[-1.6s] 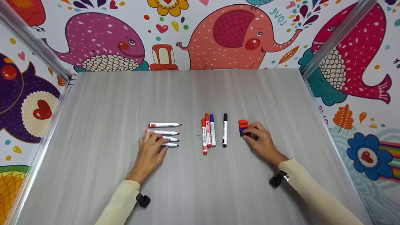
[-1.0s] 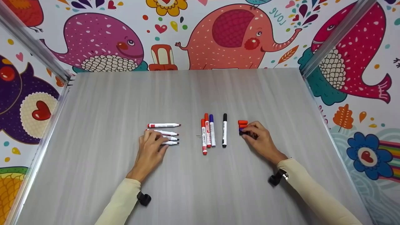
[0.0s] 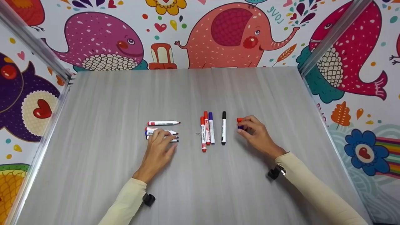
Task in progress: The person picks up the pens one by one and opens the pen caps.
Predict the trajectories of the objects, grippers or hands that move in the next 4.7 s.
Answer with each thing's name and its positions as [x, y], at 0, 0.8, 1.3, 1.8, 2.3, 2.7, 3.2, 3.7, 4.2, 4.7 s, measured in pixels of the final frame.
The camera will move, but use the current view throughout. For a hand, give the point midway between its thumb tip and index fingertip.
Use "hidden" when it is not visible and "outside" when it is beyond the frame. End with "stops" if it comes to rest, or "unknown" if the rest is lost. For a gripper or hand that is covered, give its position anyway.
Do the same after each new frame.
red marker with white barrel: [203, 135] [203, 135] [203, 135] [203, 135] [203, 134] [203, 134] [203, 135] [206, 135] [212, 142] [213, 143]
red marker cap: [202, 120] [202, 120] [202, 120] [202, 120] [202, 120] [202, 120] [202, 120] [205, 119] [210, 123] [213, 126]
left hand: [176, 144] [195, 149] [200, 149] [204, 149] [205, 149] [204, 148] [204, 148] [206, 147] [212, 150] [215, 152]
right hand: [237, 132] [219, 131] [210, 128] [205, 126] [202, 125] [202, 125] [201, 126] [203, 123] [208, 127] [211, 129]

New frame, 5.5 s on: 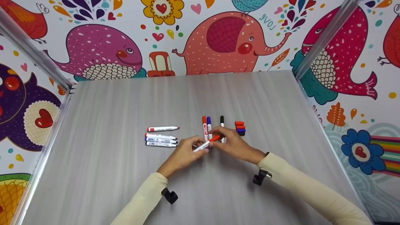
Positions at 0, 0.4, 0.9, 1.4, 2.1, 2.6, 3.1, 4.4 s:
red marker with white barrel: [204, 146] [203, 146] [204, 146] [204, 146] [208, 145] [208, 145] [190, 142] [173, 151]
red marker cap: [215, 138] [216, 143] [216, 146] [215, 144] [216, 145] [216, 145] [231, 129] [241, 138]
left hand: [208, 151] [207, 151] [208, 150] [208, 150] [211, 149] [211, 150] [196, 145] [176, 154]
right hand: [209, 142] [209, 149] [209, 151] [208, 150] [211, 149] [211, 149] [227, 134] [239, 144]

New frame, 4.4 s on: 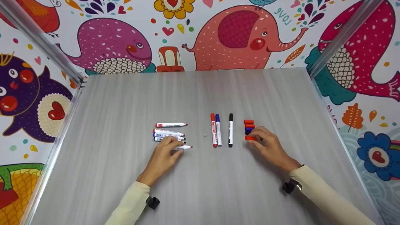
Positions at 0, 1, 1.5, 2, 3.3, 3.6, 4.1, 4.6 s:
red marker with white barrel: [180, 148] [175, 150] [175, 149] [176, 147] [177, 144] [179, 145] [167, 144] [167, 144]
left hand: [183, 151] [176, 153] [175, 153] [176, 150] [178, 148] [181, 149] [194, 150] [205, 150]
right hand: [248, 143] [250, 142] [250, 142] [250, 142] [249, 140] [249, 138] [242, 134] [231, 132]

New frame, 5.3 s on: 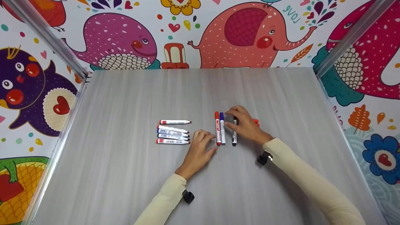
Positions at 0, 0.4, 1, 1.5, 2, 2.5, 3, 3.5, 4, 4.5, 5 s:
red marker with red-printed label: [218, 129] [218, 129] [218, 128] [219, 129] [223, 132] [223, 142] [221, 147] [215, 149] [211, 143] [212, 144] [214, 145]
red marker cap: [217, 115] [217, 115] [217, 115] [217, 116] [222, 115] [223, 123] [222, 128] [224, 130] [225, 139] [225, 143] [224, 145]
left hand: [217, 145] [219, 144] [219, 142] [220, 141] [221, 142] [223, 151] [222, 155] [219, 150] [216, 149] [218, 148] [220, 150]
right hand: [224, 122] [220, 120] [217, 120] [216, 120] [220, 119] [221, 127] [220, 132] [221, 134] [219, 143] [218, 149] [218, 150]

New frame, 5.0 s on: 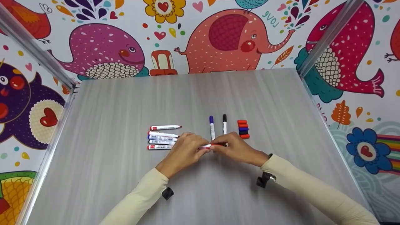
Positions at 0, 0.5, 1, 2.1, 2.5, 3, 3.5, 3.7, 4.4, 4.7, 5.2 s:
red marker with red-printed label: [204, 147] [205, 147] [204, 147] [170, 146] [169, 149] [169, 154] [170, 154] [170, 154] [170, 152] [171, 152] [172, 149]
red marker cap: [214, 146] [214, 147] [214, 147] [235, 137] [237, 139] [243, 140] stops
left hand: [210, 151] [210, 153] [212, 152] [175, 151] [172, 153] [172, 157] [172, 158] [171, 158] [171, 156] stops
right hand: [209, 152] [209, 152] [209, 153] [231, 143] [234, 144] [242, 145] stops

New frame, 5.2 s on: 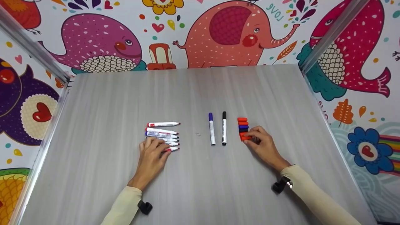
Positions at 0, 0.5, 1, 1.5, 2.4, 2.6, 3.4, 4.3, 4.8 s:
red marker with red-printed label: [170, 149] [171, 147] [173, 147] [160, 148] stops
left hand: [170, 152] [170, 150] [172, 148] [187, 149] [209, 143] [212, 143] [213, 141] [212, 140] [213, 144]
right hand: [244, 142] [244, 142] [246, 136] [239, 131] [218, 124] [216, 123] [211, 120] [211, 118] [214, 122]

